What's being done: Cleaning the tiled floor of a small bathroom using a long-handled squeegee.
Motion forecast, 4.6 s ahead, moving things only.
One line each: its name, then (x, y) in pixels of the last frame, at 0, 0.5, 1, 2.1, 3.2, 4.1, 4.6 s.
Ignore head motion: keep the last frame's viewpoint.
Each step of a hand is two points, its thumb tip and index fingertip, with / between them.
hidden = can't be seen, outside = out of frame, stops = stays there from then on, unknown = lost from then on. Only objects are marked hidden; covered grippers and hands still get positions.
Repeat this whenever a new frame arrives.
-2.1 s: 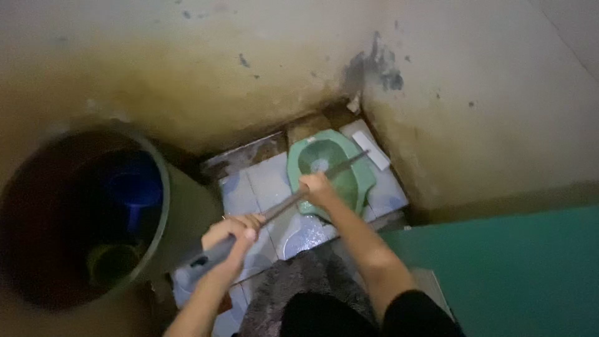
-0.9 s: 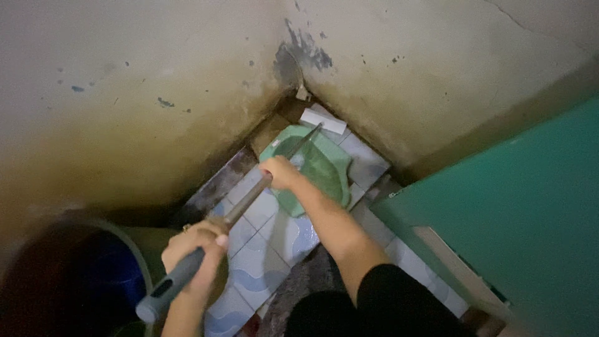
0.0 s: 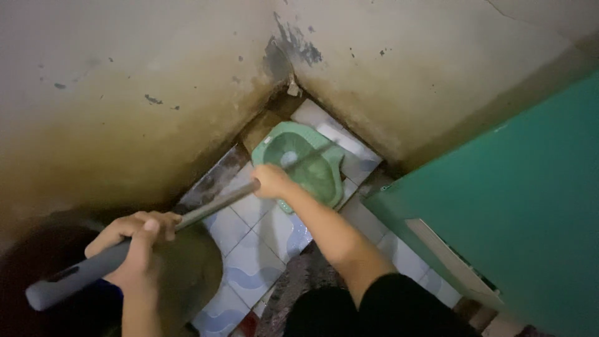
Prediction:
long-handled squeegee with gray pole and white head: (251, 188) (244, 174) (219, 205) (208, 261) (186, 315) (195, 286) (205, 280)
left hand: (153, 219)/(154, 240) (218, 231)/(209, 247) (178, 279)/(175, 296) outside outside outside outside
right hand: (257, 191)/(258, 187) (246, 171)/(250, 168) (224, 198)/(226, 195) (221, 238)/(224, 236) (199, 284)/(203, 282) (203, 256)/(215, 252) (215, 251)/(226, 249)

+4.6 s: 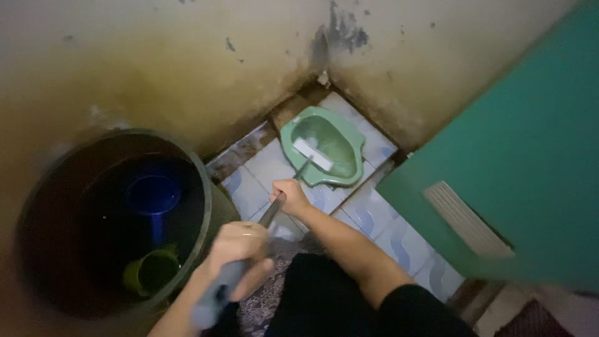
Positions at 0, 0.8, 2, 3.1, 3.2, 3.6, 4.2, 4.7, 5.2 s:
long-handled squeegee with gray pole and white head: (278, 203) (316, 180) (369, 107) (367, 113) (363, 119) (338, 130) (305, 143) (296, 140) (340, 123)
left hand: (266, 264)/(245, 267) (285, 218)/(265, 217) (368, 106)/(361, 119) (388, 122)/(381, 131) (386, 134)/(377, 142) (356, 152)/(352, 163) (300, 155)/(297, 171) (307, 155)/(304, 167) (347, 137)/(341, 145)
right hand: (270, 197)/(281, 195) (309, 183)/(316, 182) (342, 124)/(349, 122) (346, 128)/(349, 125) (340, 133)/(345, 129) (321, 141)/(326, 137) (292, 153)/(295, 151) (285, 154)/(288, 149) (327, 134)/(332, 132)

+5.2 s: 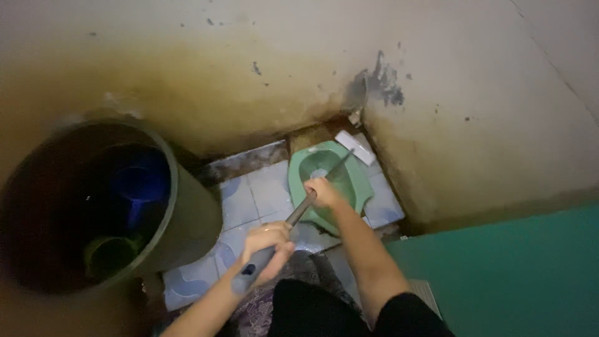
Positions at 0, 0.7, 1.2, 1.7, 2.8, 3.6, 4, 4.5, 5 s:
long-handled squeegee with gray pole and white head: (309, 199) (318, 159) (339, 150) (346, 156) (333, 210) (308, 204) (318, 213) (318, 216) (330, 199)
left hand: (287, 242)/(278, 251) (281, 167)/(278, 179) (329, 152)/(318, 164) (345, 166)/(332, 174) (308, 228)/(295, 237) (272, 246)/(258, 256) (281, 255)/(268, 269) (298, 253)/(284, 269) (295, 211)/(288, 221)
right hand: (306, 194)/(313, 193) (316, 166)/(318, 161) (324, 145)/(329, 147) (327, 145)/(336, 151) (321, 188)/(330, 197) (291, 189)/(299, 191) (301, 196)/(311, 202) (300, 198)/(311, 203) (319, 189)/(324, 185)

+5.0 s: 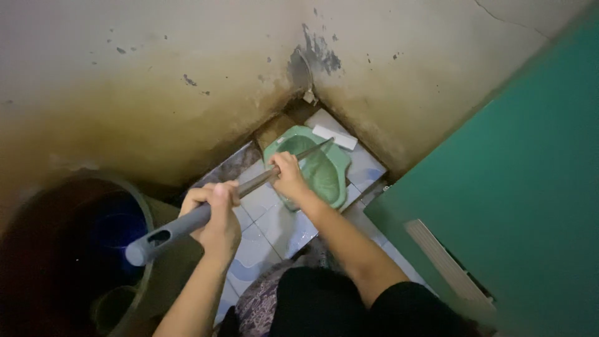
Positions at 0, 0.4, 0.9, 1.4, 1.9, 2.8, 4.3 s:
long-handled squeegee with gray pole and white head: (271, 173) (282, 167) (276, 140) (289, 130) (290, 148) (297, 170) (274, 179)
left hand: (222, 189)/(217, 201) (252, 171)/(229, 181) (299, 128)/(273, 137) (315, 111)/(288, 128) (319, 139)/(289, 143) (297, 195)/(280, 209) (275, 257)/(257, 261)
right hand: (269, 169)/(272, 164) (288, 170)/(284, 162) (299, 152)/(292, 143) (311, 136)/(311, 130) (299, 144)/(303, 140) (294, 160)/(304, 163) (269, 168)/(278, 169)

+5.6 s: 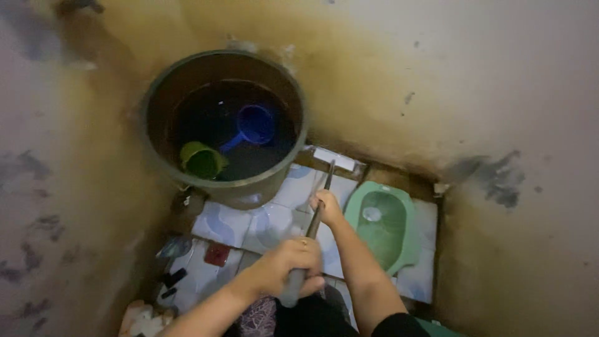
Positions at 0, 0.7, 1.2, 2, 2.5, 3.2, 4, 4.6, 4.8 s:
long-handled squeegee with gray pole and white head: (319, 210) (249, 215) (199, 244) (201, 283) (225, 326) outside outside outside (214, 328)
left hand: (322, 285)/(306, 279) (202, 270)/(191, 266) (67, 298)/(89, 293) outside outside outside outside outside outside
right hand: (316, 191)/(317, 205) (261, 202)/(266, 206) (224, 238)/(226, 236) (226, 265)/(224, 263) (235, 311)/(235, 303) outside/(244, 336) (231, 313)/(230, 310) (200, 309)/(201, 308) (227, 298)/(226, 296)

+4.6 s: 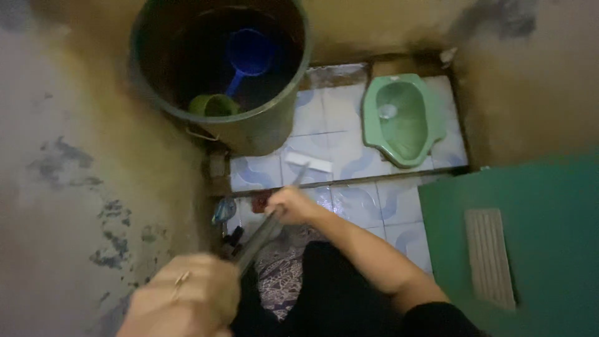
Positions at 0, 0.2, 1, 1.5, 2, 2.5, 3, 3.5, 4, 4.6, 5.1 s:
long-handled squeegee with gray pole and white head: (275, 216) (301, 197) (346, 167) (370, 171) (339, 173) (287, 197) (301, 188) (242, 236) (204, 247) (202, 281) (223, 266)
left hand: (223, 319)/(213, 324) (248, 275)/(237, 276) (311, 215)/(293, 224) (342, 208)/(326, 210) (350, 226)/(323, 227) (241, 277)/(229, 277) (258, 258)/(243, 261) outside outside outside outside
right hand: (274, 212)/(274, 211) (293, 197)/(292, 195) (329, 176)/(328, 171) (350, 176)/(348, 172) (321, 180)/(320, 174) (279, 201)/(277, 198) (296, 192)/(298, 188) (257, 229)/(253, 224) (221, 234)/(223, 235) (221, 264)/(227, 258) (250, 250)/(250, 246)

